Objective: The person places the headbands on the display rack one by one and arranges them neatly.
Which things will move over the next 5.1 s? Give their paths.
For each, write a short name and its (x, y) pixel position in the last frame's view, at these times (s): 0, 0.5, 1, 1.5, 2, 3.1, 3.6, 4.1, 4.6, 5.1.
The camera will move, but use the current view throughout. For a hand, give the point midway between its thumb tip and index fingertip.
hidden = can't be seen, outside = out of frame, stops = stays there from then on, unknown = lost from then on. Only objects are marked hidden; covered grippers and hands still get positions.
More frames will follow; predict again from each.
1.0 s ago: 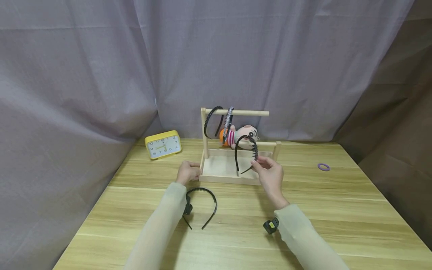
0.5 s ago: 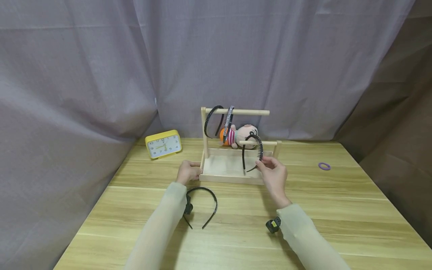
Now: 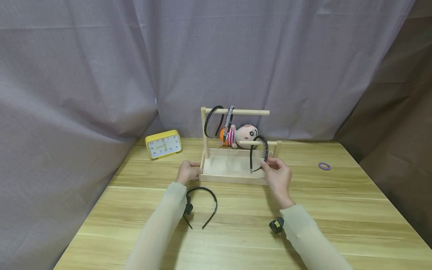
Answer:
black toothed headband: (259, 152) (264, 152) (268, 153) stops
right hand: (271, 160) (274, 161) (276, 162) (276, 163) (278, 171) (236, 194) (222, 201) (224, 200) (224, 203) (225, 199)

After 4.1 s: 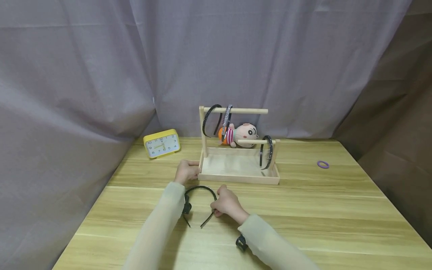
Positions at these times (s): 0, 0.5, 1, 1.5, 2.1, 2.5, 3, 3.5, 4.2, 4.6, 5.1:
black headband with purple decoration: (200, 204) (202, 203) (204, 205) (211, 199) (216, 191) (220, 183) (220, 174) (225, 169) (231, 162) (234, 156) (238, 154)
right hand: (223, 199) (223, 202) (224, 198) (232, 192) (236, 186) (239, 180) (239, 174) (243, 169) (248, 164) (250, 160) (253, 157)

